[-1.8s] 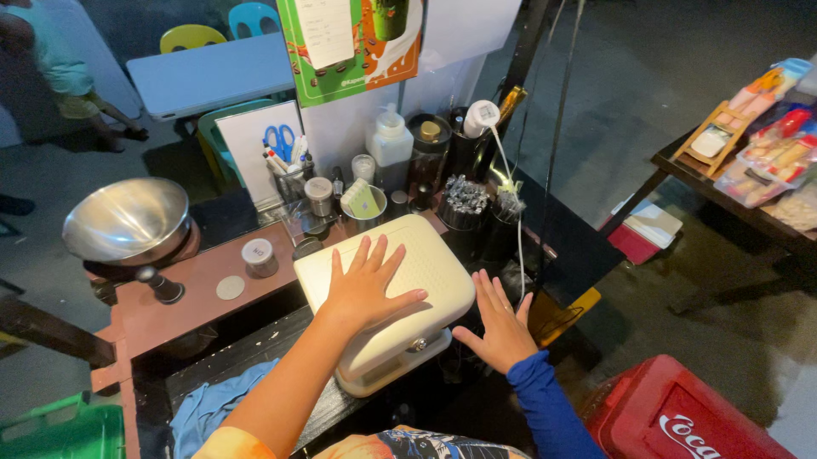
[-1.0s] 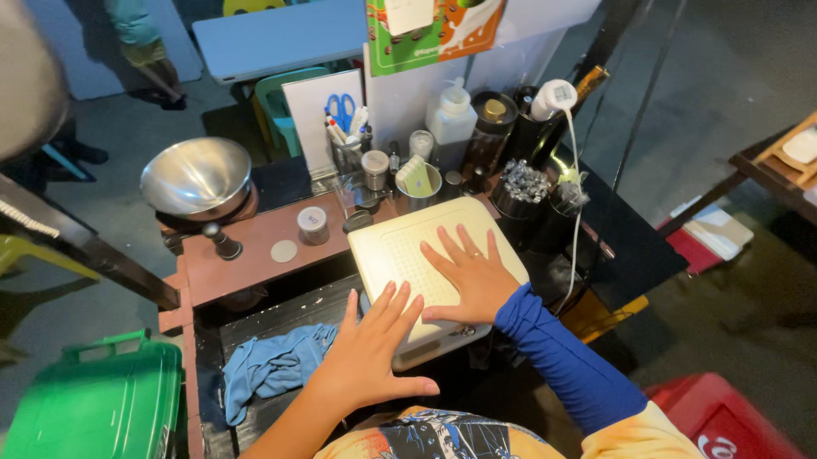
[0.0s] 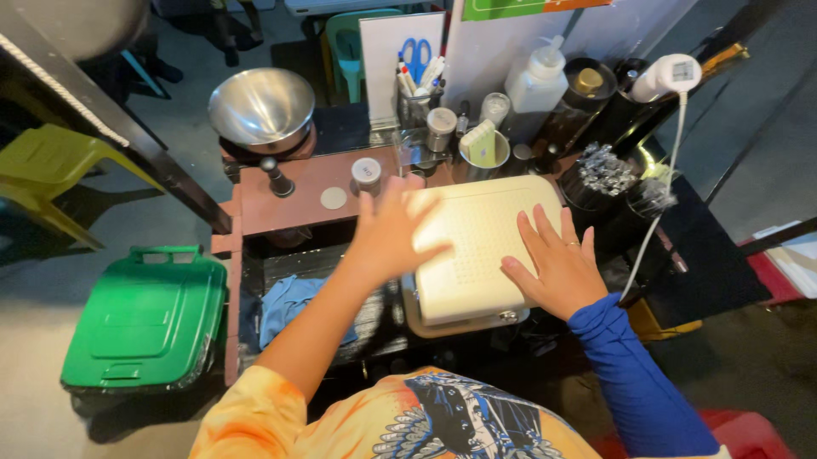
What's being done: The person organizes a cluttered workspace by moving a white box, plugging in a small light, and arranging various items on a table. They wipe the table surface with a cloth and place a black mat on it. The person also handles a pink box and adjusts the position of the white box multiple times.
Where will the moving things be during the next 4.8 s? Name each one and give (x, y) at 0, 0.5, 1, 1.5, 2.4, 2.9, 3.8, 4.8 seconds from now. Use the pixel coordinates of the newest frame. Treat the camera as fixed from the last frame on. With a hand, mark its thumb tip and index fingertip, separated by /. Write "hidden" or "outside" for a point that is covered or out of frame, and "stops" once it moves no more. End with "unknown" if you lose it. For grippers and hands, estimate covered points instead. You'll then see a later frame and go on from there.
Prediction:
blue cloth: (291, 307) (291, 307) (341, 310) (295, 272) stops
small brush with white bristles: hidden hidden hidden hidden (546, 256) (539, 254) (595, 358) (579, 228)
left hand: (441, 254)/(428, 204) (388, 263)/(375, 242) (332, 310)/(338, 300) (301, 276)/(299, 273) (457, 241)/(454, 215) (462, 232)/(456, 210) (444, 203)/(433, 177) (470, 213)/(453, 190)
right hand: (507, 265)/(524, 218) (427, 366)/(395, 333) (497, 378)/(485, 357) (566, 305)/(556, 298) (589, 263)/(582, 257) (548, 255)/(547, 250) (567, 360)/(556, 360) (576, 223)/(580, 210)

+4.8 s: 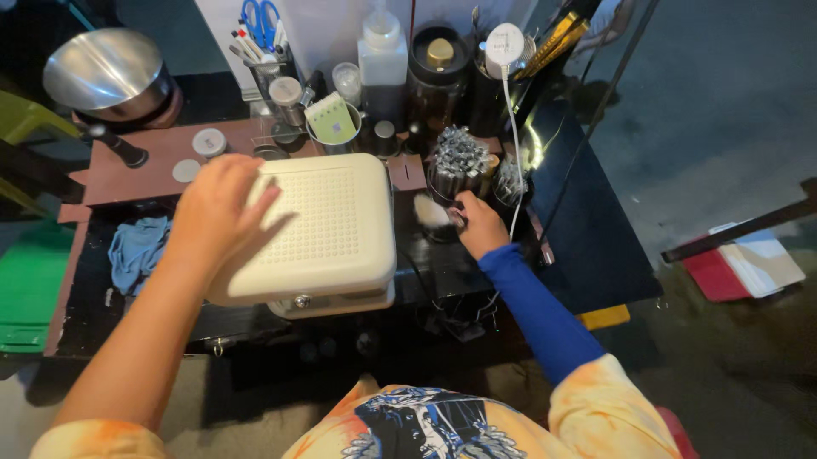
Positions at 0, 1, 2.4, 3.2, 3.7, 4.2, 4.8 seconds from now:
small brush with white bristles: (446, 217) (591, 159) (718, 167) (563, 105) (559, 101) (550, 191) (487, 388)
black cup of wrapped straws: (457, 167) (602, 132) (614, 24) hidden hidden hidden hidden
black cup of wrapped straws: (509, 189) (523, 175) (656, 116) (568, 81) (544, 67) hidden hidden
left hand: (274, 192)/(259, 164) (492, 215)/(496, 188) (621, 189)/(617, 172) (570, 239)/(563, 202) (540, 249)/(528, 213) (510, 278)/(499, 279) (496, 392)/(482, 385)
right hand: (452, 211)/(456, 196) (586, 165)/(602, 153) (653, 171)/(647, 113) (544, 109)/(567, 93) (538, 111)/(566, 88) (527, 202)/(528, 187) (501, 370)/(487, 363)

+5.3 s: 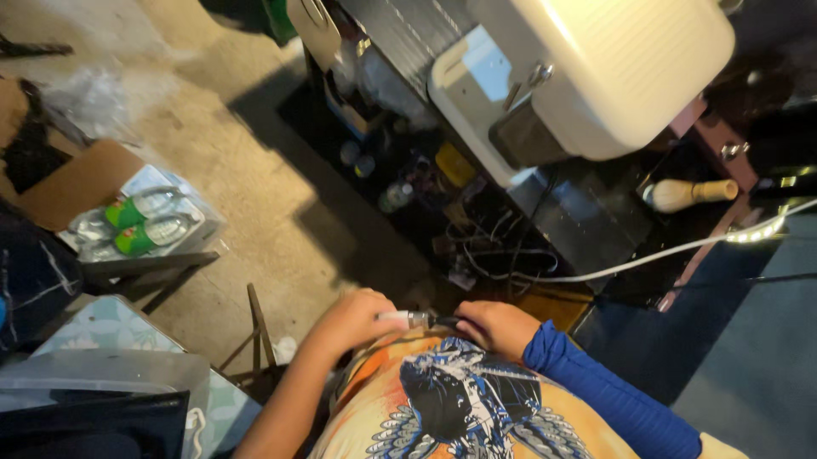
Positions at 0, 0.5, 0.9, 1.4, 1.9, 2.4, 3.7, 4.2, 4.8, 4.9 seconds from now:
small brush with white bristles: (419, 319) (388, 299) (396, 289) (390, 304) (372, 315) (374, 313) (374, 316) (372, 315) (399, 292) (426, 279)
left hand: (399, 327)/(390, 319) (384, 287)/(382, 274) (315, 260)/(325, 259) (339, 275)/(348, 274) (378, 305)/(383, 306) (381, 306)/(385, 305) (380, 311)/(385, 310) (379, 310)/(384, 308) (418, 293)/(423, 297) (442, 282)/(446, 286)
right hand: (460, 328)/(461, 320) (421, 329)/(423, 329) (420, 319)/(420, 328) (423, 310)/(427, 321) (431, 325)/(436, 325) (479, 252)/(486, 234) (514, 225)/(513, 221) (507, 241)/(512, 237) (505, 249)/(503, 254) (504, 264)/(500, 271)

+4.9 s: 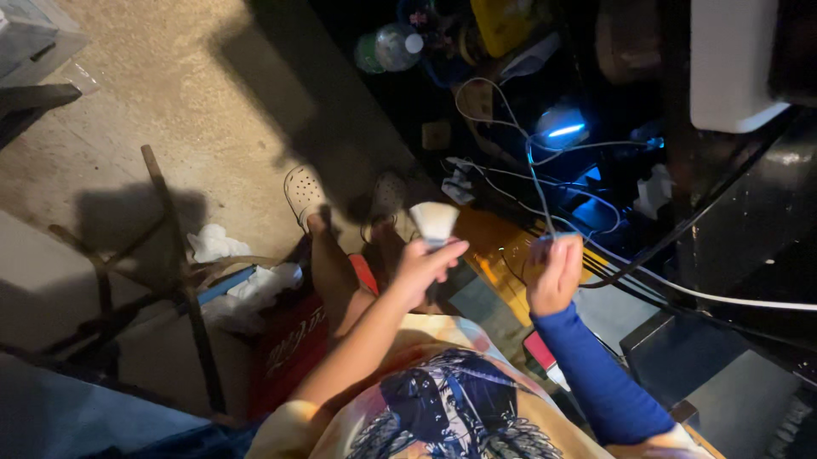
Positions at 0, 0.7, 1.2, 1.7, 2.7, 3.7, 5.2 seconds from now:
small brush with white bristles: (435, 236) (447, 232) (407, 269) (421, 275) (416, 292) (442, 251) (427, 245)
round white corded lamp: (562, 128) (442, 179) (437, 211) (458, 192) (440, 227) hidden (457, 233)
left hand: (459, 247)/(459, 249) (481, 236)/(480, 225) (434, 281)/(437, 264) (445, 294)/(451, 277) (445, 318)/(444, 308) (449, 278)/(445, 271) (432, 266)/(431, 258)
right hand: (560, 245)/(549, 252) (504, 329)/(501, 334) (468, 342)/(476, 343) (457, 318)/(462, 313) (513, 349)/(519, 353) (474, 289)/(471, 282) (476, 277)/(478, 263)

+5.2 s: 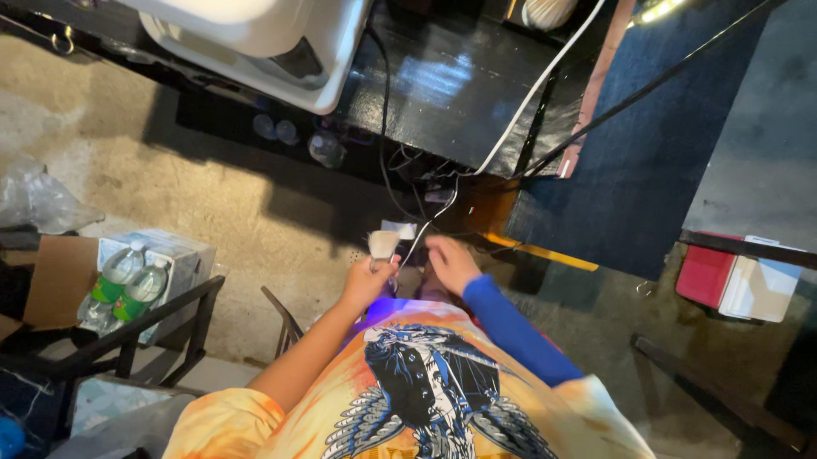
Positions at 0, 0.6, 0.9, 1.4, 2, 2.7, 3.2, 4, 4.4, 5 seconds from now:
small brush with white bristles: (382, 256) (386, 247) (407, 241) (394, 240) (376, 227) (363, 223) (461, 192) (558, 224) (523, 239) (543, 225)
round white corded lamp: (400, 231) (369, 226) (388, 215) (413, 218) (441, 257) (653, 169) (784, 70) (685, 114) (735, 114) (741, 113)
left hand: (394, 269)/(396, 261) (400, 253)/(399, 257) (421, 249)/(423, 250) (408, 250)/(412, 251) (395, 233)/(391, 236) (384, 230)/(383, 229) (486, 205)/(485, 193) (569, 243)/(564, 240) (528, 254)/(510, 248) (541, 235)/(538, 223)
right hand: (433, 253)/(432, 240) (431, 254)/(423, 253) (416, 264)/(424, 260) (418, 236)/(412, 246) (569, 296)/(570, 325) outside (739, 149)/(718, 162) (612, 130)/(661, 92) (664, 141)/(733, 98) (665, 134)/(739, 108)

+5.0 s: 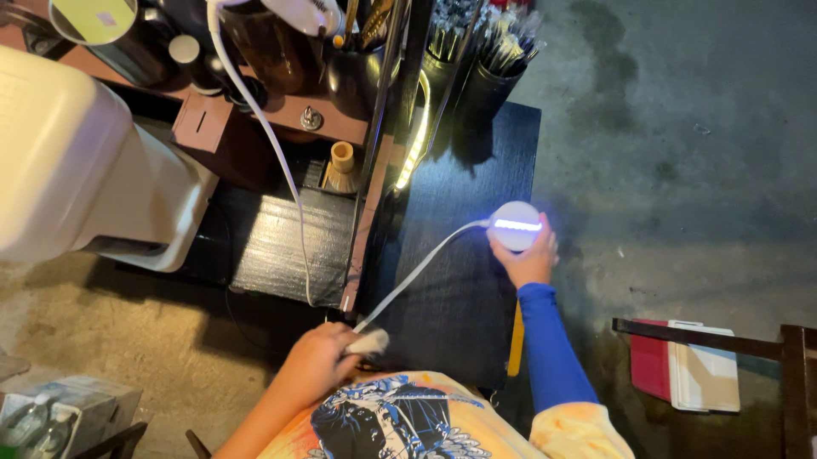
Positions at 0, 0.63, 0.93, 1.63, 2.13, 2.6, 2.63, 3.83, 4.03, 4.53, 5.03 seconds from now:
small brush with white bristles: (360, 346) (360, 360) (351, 357) (330, 350) (355, 389) (363, 385) (363, 384) (339, 369) (327, 357) (318, 359) (346, 372)
round white corded lamp: (516, 227) (529, 138) (528, 138) (513, 153) stops
left hand: (357, 356)/(357, 344) (362, 371)/(361, 354) (353, 368)/(353, 353) (342, 360)/(344, 342) (361, 401)/(355, 389) (366, 395)/(358, 386) (366, 395)/(357, 385) (350, 376)/(342, 343) (340, 367)/(340, 344) (330, 366)/(335, 345) (351, 385)/(354, 380)
right hand: (493, 240)/(545, 213) (503, 146)/(560, 139) (502, 155)/(569, 134) (388, 281)/(403, 286) (404, 286)/(404, 270) (402, 311)/(401, 303) (401, 312)/(399, 303) (357, 299)/(349, 298) (358, 297)/(350, 295) (396, 282)/(395, 283) (420, 247)/(417, 244)

